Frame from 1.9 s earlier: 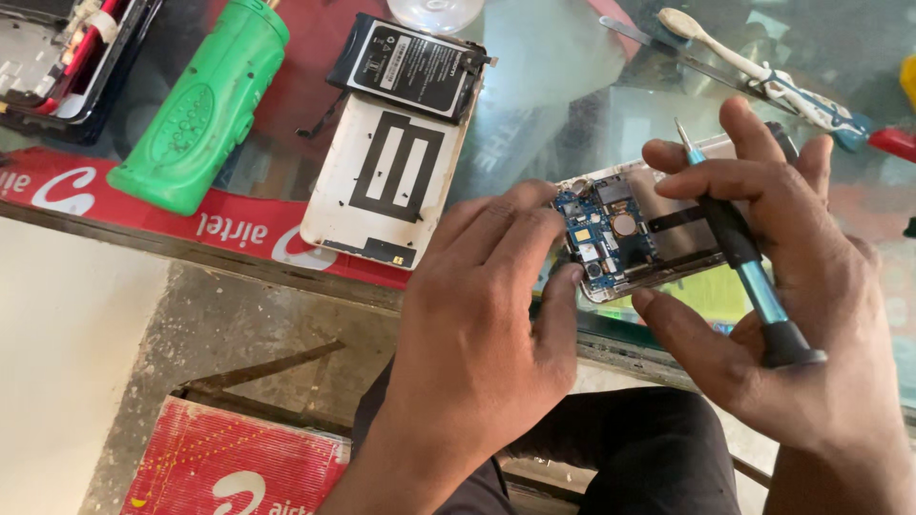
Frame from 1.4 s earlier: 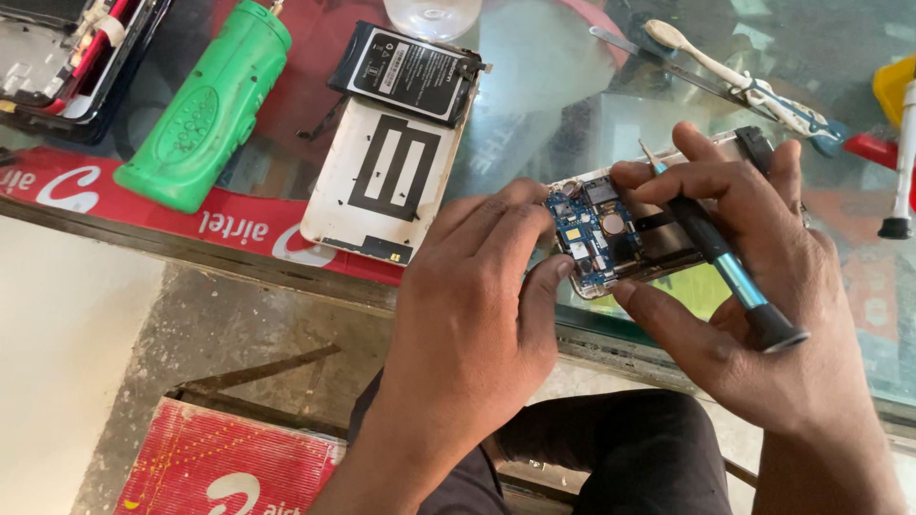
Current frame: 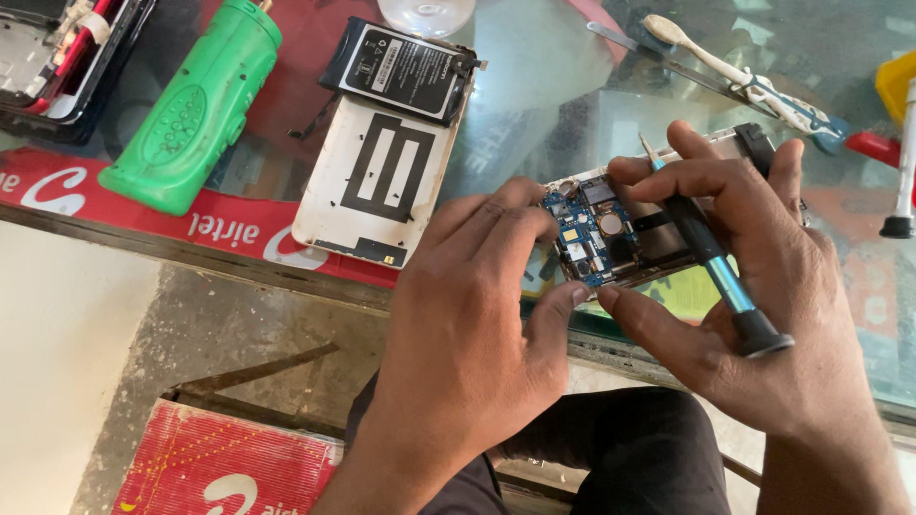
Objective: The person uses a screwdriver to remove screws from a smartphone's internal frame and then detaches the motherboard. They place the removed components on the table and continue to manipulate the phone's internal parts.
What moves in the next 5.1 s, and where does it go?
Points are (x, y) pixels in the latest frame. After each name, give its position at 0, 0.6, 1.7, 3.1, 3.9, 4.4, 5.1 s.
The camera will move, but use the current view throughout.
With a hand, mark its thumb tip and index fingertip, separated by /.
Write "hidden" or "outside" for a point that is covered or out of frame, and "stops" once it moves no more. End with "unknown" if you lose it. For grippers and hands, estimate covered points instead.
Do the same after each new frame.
black and teal screwdriver: (706, 249) (724, 267) (806, 273) (864, 272) (787, 232) (791, 244) (790, 247)
opened smartphone frame: (663, 213) (664, 213) (663, 215) (666, 208) (646, 223) (639, 233) (644, 236)
blue phone motherboard: (591, 233) (618, 210) (666, 182) (591, 217) (560, 210) (555, 213) (536, 203)
left hand: (567, 295)/(548, 225) (583, 285)/(550, 193) (578, 289)/(543, 212) (561, 197)/(539, 213) (530, 179)/(513, 199) (557, 207)/(514, 219) (526, 187)/(493, 216)
right hand: (607, 301)/(649, 203) (630, 262)/(660, 216) (707, 212)/(739, 206) (748, 235)/(809, 189) (677, 259)/(756, 171) (664, 302)/(747, 195) (667, 307)/(744, 196)

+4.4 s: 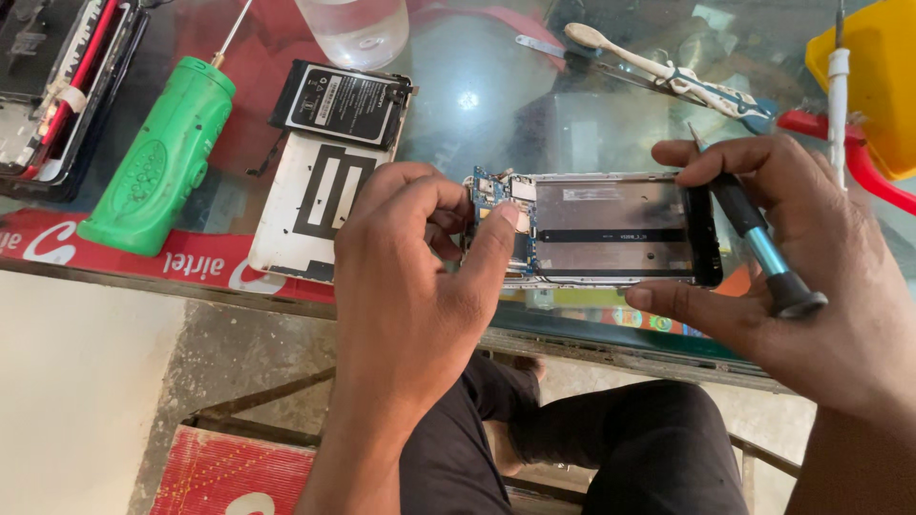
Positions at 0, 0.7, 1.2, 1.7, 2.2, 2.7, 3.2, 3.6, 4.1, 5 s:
black and teal screwdriver: (750, 227) (749, 230) (753, 227) (750, 223) (742, 213) (740, 214) (746, 219) (784, 236) (884, 311) (886, 266)
blue phone motherboard: (504, 220) (485, 212) (488, 200) (504, 195) (455, 126) (491, 91) stops
left hand: (507, 214)/(471, 229) (475, 198)/(450, 228) (475, 189)/(464, 216) (483, 193)/(471, 224) (436, 124)/(436, 129) (454, 49)/(454, 58) (491, 241)/(474, 200) (498, 440)/(490, 416) (480, 392)/(466, 343) outside/(536, 483)
right hand: (633, 295)/(703, 182) (637, 300)/(699, 184) (639, 301)/(702, 181) (636, 288)/(697, 182) (631, 277)/(699, 178) (630, 277)/(699, 178) (628, 282)/(700, 182) (655, 258)/(738, 177) (828, 228)/(818, 244) (837, 201)/(821, 231)

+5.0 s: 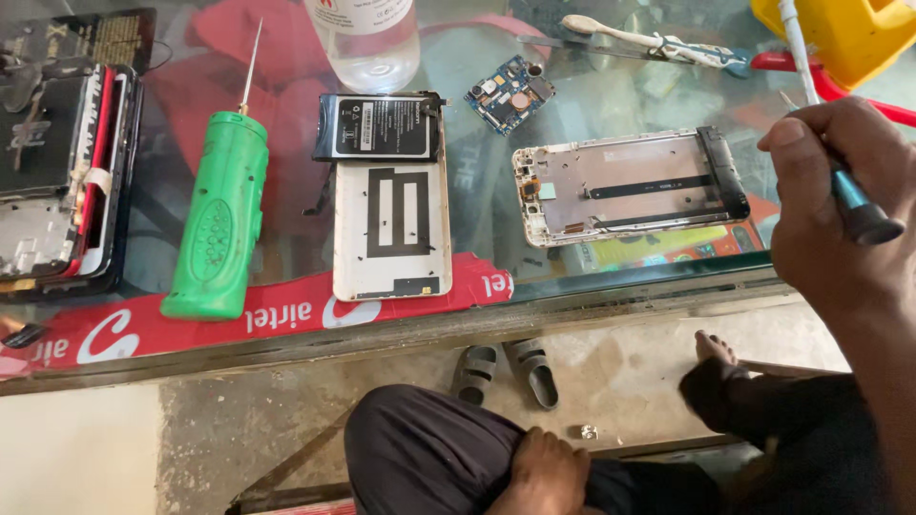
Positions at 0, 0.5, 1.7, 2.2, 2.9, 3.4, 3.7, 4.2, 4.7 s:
black and teal screwdriver: (834, 169) (862, 193) (810, 267) (787, 158) (772, 170) (789, 148) (803, 129) (884, 121) (823, 145)
opened smartphone frame: (630, 186) (630, 186) (612, 198) (612, 201) (627, 207) (630, 209) (633, 208) (640, 189) (639, 191)
left hand: (611, 511)/(574, 457) (651, 489)/(630, 477) (619, 326)/(578, 268) (622, 316)/(595, 277) (640, 344)/(603, 292) (633, 342)/(599, 289) (634, 337)/(597, 284) (638, 313)/(605, 272) (629, 320)/(601, 305)
right hand: (785, 126)/(774, 154) (807, 167)/(801, 171) (733, 241)/(735, 220) (703, 162)/(712, 133) (676, 189)/(719, 139) (686, 174)/(723, 123) (700, 172)/(734, 114) (795, 98)/(760, 105) (787, 163)/(803, 137)

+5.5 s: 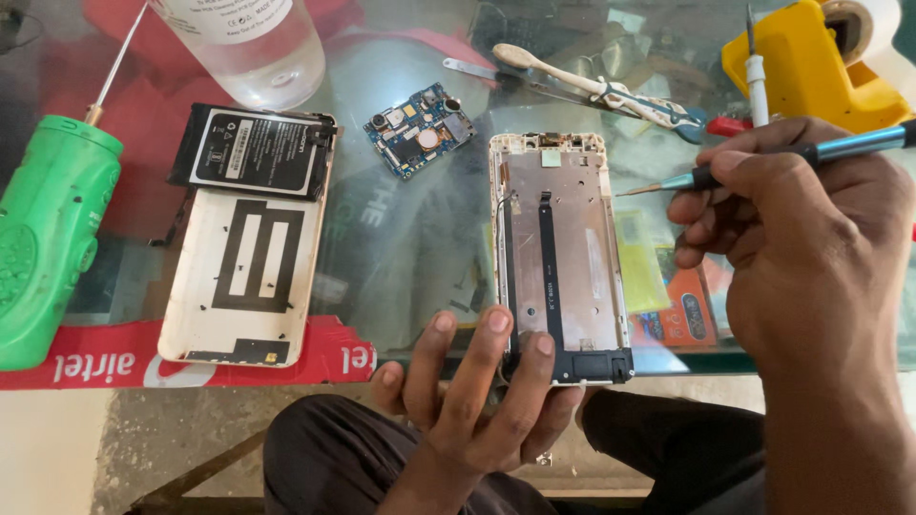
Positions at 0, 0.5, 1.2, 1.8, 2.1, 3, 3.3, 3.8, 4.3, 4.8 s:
black and teal screwdriver: (794, 156) (765, 146) (732, 209) (753, 212) (753, 199) (774, 85) (768, 83) (767, 86) (790, 77) (779, 82)
opened smartphone frame: (558, 259) (558, 254) (575, 261) (579, 266) (578, 266) (572, 270) (569, 274) (567, 272) (577, 274) (576, 274)
left hand: (580, 402)/(547, 342) (617, 389)/(542, 336) (636, 385)/(562, 358) (636, 392)/(563, 358) (622, 395)/(561, 360) (624, 402)/(555, 358) (627, 406)/(554, 358) (612, 408)/(556, 355) (603, 411)/(559, 356) (601, 411)/(554, 357)
right hand: (742, 148)/(712, 155) (700, 142)/(685, 141) (650, 196)/(666, 171) (667, 187)/(688, 175) (675, 172)/(689, 164) (702, 97)/(671, 119) (695, 93)/(663, 120) (696, 95)/(665, 122) (719, 89)/(680, 112) (707, 94)/(675, 121)

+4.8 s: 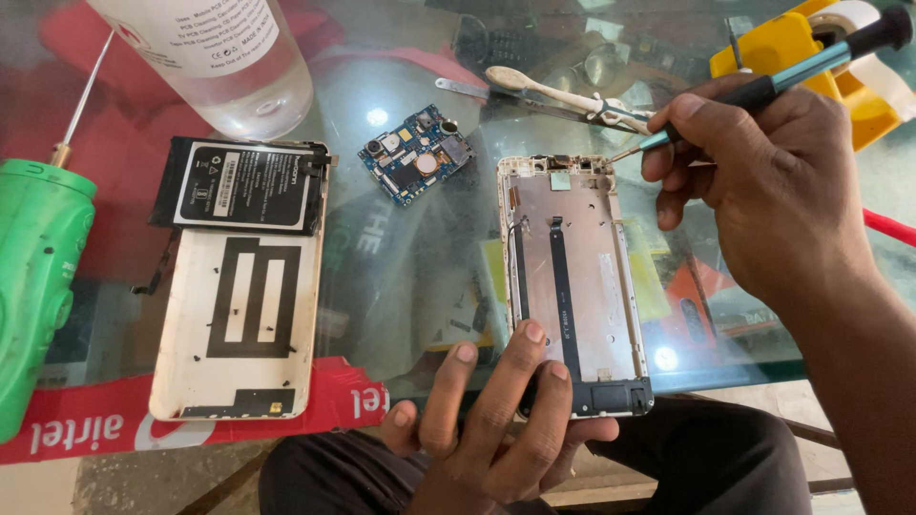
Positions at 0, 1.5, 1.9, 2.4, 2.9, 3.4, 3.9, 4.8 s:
black and teal screwdriver: (761, 89) (786, 76) (767, 80) (730, 74) (712, 74) (711, 78) (706, 80) (713, 73)
opened smartphone frame: (571, 285) (584, 282) (578, 276) (590, 290) (553, 265) (547, 263) (551, 267) (558, 267)
left hand: (607, 425)/(556, 371) (611, 424)/(567, 371) (621, 413)/(566, 359) (617, 273)/(582, 140) (500, 153)/(544, 154) (540, 113)/(549, 98) (528, 113)/(541, 102) (532, 118)/(543, 109)
right hand: (692, 102)/(660, 128) (727, 82)/(680, 118) (700, 88)/(664, 116) (668, 74)/(642, 112) (648, 86)/(623, 119) (648, 86)/(624, 122) (644, 92)/(616, 128) (652, 87)/(629, 121)

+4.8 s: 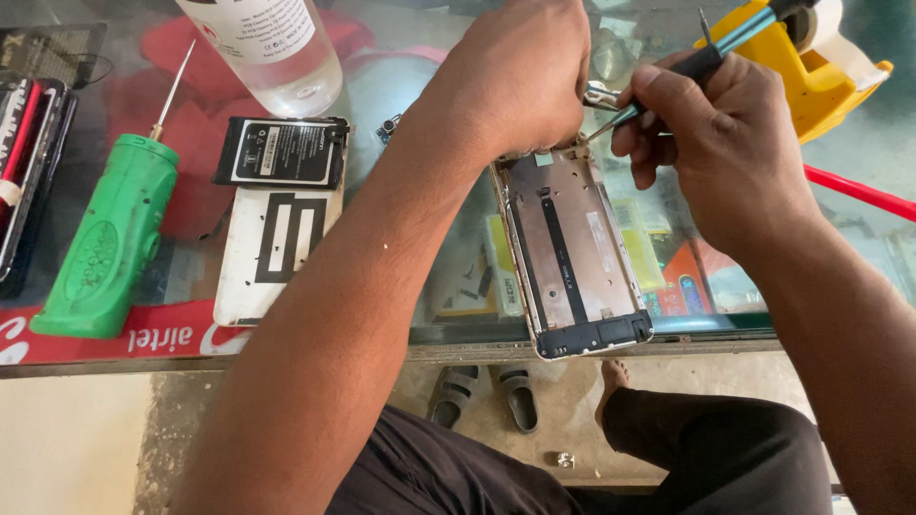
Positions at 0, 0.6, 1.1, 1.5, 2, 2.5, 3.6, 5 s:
black and teal screwdriver: (706, 59) (708, 62) (724, 136) (644, 340) (653, 340) (655, 334) (648, 331) (744, 227)
opened smartphone frame: (567, 246) (563, 251) (563, 251) (556, 253) (557, 253) (557, 249) (552, 244) (549, 240)
left hand: (542, 108)/(553, 99) (532, 131)/(559, 132) (546, 137)/(559, 131) (545, 136)/(557, 136) (562, 131)/(571, 133) (561, 113)/(548, 107) (569, 100)/(558, 109) outside
right hand: (649, 74)/(630, 106) (656, 76)/(636, 99) (664, 129)/(646, 120) (584, 319)/(620, 262) (564, 370)/(621, 264) (567, 368)/(622, 264) (562, 366)/(617, 259) (703, 206)/(708, 158)

